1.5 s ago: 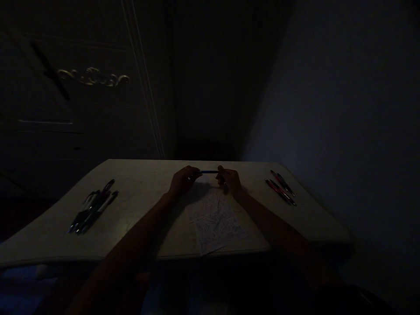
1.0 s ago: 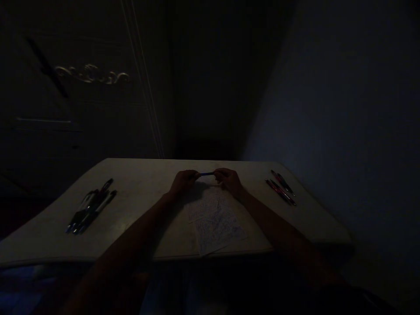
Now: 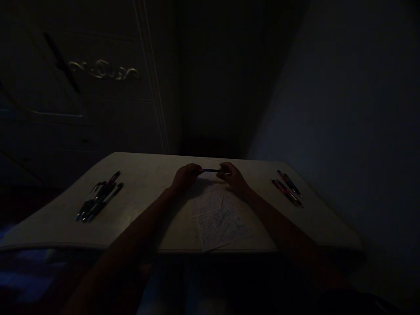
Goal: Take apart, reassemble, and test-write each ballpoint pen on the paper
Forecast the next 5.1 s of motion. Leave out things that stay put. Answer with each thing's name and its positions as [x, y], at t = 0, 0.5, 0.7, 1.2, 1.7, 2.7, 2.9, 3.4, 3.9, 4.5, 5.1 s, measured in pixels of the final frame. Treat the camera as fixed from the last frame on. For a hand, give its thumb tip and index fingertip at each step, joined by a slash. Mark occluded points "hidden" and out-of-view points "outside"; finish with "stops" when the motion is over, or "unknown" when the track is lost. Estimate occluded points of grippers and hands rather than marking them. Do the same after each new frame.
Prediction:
left hand: [201, 170]/[201, 171] [200, 171]/[201, 171] [200, 172]/[202, 173] [201, 173]/[202, 173] [201, 175]/[203, 174] [206, 175]/[206, 173] [205, 175]/[206, 172] [207, 176]/[205, 174] [207, 176]/[205, 175] [200, 166]/[199, 171] [195, 169]/[199, 170]
right hand: [216, 173]/[219, 168] [216, 177]/[219, 169] [218, 171]/[220, 178] [218, 173]/[217, 177] [216, 179]/[217, 170] [218, 174]/[218, 176] [218, 177]/[219, 174] [215, 179]/[213, 175] [216, 178]/[215, 179] [218, 180]/[219, 179] [222, 181]/[219, 179]

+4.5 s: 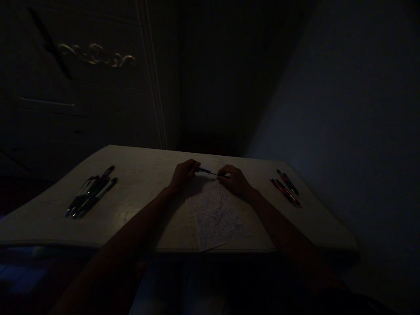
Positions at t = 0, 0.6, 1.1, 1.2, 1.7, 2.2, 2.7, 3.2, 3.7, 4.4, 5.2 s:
dark pen grip section: [223, 177] [225, 177] [224, 176] [224, 176] [222, 177] [227, 174] hidden hidden hidden [229, 183] [221, 176]
thin ink refill: [214, 174] [216, 178] [217, 177] [217, 177] [212, 176] [214, 175] [212, 177] [212, 175] [211, 175] [208, 183] [208, 183]
left hand: [200, 163]/[199, 169] [194, 166]/[198, 167] [198, 168]/[201, 168] [197, 167]/[201, 167] [206, 181]/[208, 175] [204, 177]/[206, 177] [200, 174]/[203, 176] [199, 172]/[203, 173] [198, 172]/[202, 173] [197, 180]/[199, 178] [207, 180]/[209, 172]
right hand: [218, 178]/[219, 177] [221, 179]/[218, 177] [222, 178]/[216, 177] [222, 178]/[217, 177] [218, 180]/[213, 177] [221, 177]/[218, 173] [228, 177]/[224, 171] [222, 177]/[220, 174] [223, 179]/[221, 181] [223, 174]/[222, 177] [228, 175]/[227, 178]

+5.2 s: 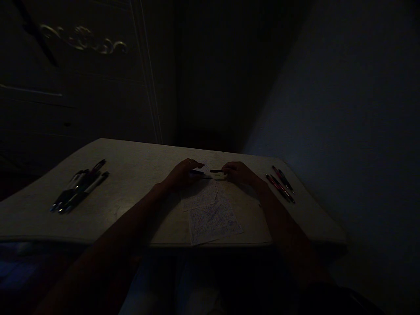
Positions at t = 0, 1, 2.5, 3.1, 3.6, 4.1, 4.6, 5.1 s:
dark pen grip section: [217, 171] [208, 169] [207, 172] [207, 168] [207, 168] [206, 167] [205, 168] [205, 175]
right hand: [223, 170]/[222, 173] [213, 162]/[214, 172] [210, 173]/[211, 180] [213, 163]/[212, 173] [211, 166]/[212, 171] [210, 171]/[211, 165] [215, 166]/[215, 166] [219, 171]/[215, 171]

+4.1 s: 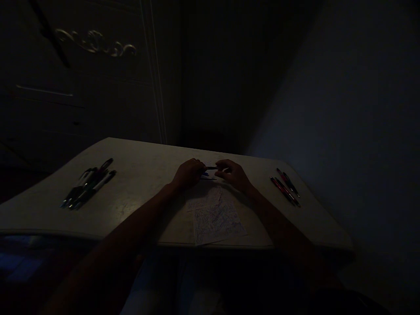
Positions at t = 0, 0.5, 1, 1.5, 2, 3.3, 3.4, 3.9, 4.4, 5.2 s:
left hand: [204, 169]/[205, 171] [204, 169]/[206, 170] [206, 174]/[207, 172] [202, 169]/[205, 165] [171, 158]/[175, 155] [205, 179]/[208, 175] [205, 177]/[208, 175] [203, 177]/[208, 177] [202, 174]/[206, 174] [199, 171]/[205, 168]
right hand: [214, 172]/[215, 166] [219, 167]/[219, 167] [223, 172]/[219, 172] [225, 168]/[221, 169] [239, 151]/[231, 165] [217, 172]/[215, 170] [218, 172]/[215, 171] [215, 178]/[211, 176] [213, 180]/[210, 181] [211, 178]/[212, 176]

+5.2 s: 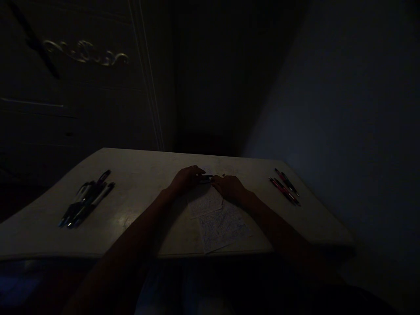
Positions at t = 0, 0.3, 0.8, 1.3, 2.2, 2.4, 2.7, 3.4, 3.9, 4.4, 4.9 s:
thin ink refill: hidden hidden hidden [200, 174] [203, 166] [208, 169] [212, 172] stops
left hand: [200, 177]/[205, 174] [199, 177]/[204, 175] [201, 180]/[205, 180] [205, 171]/[205, 173] [208, 167]/[205, 170] [210, 172]/[209, 174] [211, 177]/[211, 179] [212, 178]/[212, 180] [212, 179]/[212, 181] stops
right hand: [213, 184]/[213, 180] [212, 183]/[214, 181] [215, 188]/[214, 185] [217, 186]/[215, 184] [215, 170]/[216, 171] [216, 168]/[215, 168] [217, 166]/[216, 166] [219, 167]/[217, 165] [218, 168]/[218, 166] [217, 170]/[216, 168] [215, 170]/[213, 162]

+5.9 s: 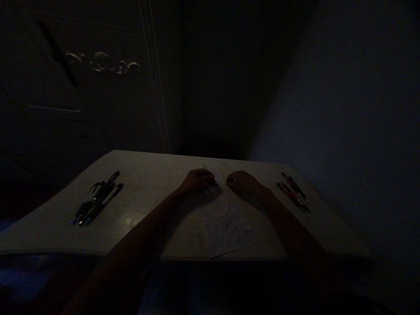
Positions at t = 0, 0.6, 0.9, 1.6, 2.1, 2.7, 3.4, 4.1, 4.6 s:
blue ballpoint pen barrel: hidden [209, 180] [209, 180] [209, 180] [209, 180] [209, 180] [208, 180] [202, 165] [206, 172]
thin ink refill: [207, 171] [215, 171] [216, 171] [216, 171] [215, 172] [212, 169] [223, 170] [229, 171] [228, 173]
left hand: [215, 177]/[213, 179] [210, 168]/[207, 168] [212, 169]/[208, 169] [211, 170]/[207, 169] [212, 171]/[210, 171] [214, 176]/[212, 172] [202, 181]/[205, 182] [202, 172]/[198, 168] [201, 176]/[200, 173]
right hand: [229, 184]/[226, 186] [223, 174]/[222, 175] [222, 174]/[222, 175] [223, 173]/[222, 175] [221, 175]/[220, 175] [221, 174]/[219, 174] [233, 172]/[231, 172] [237, 172]/[236, 174] [237, 172]/[235, 174]

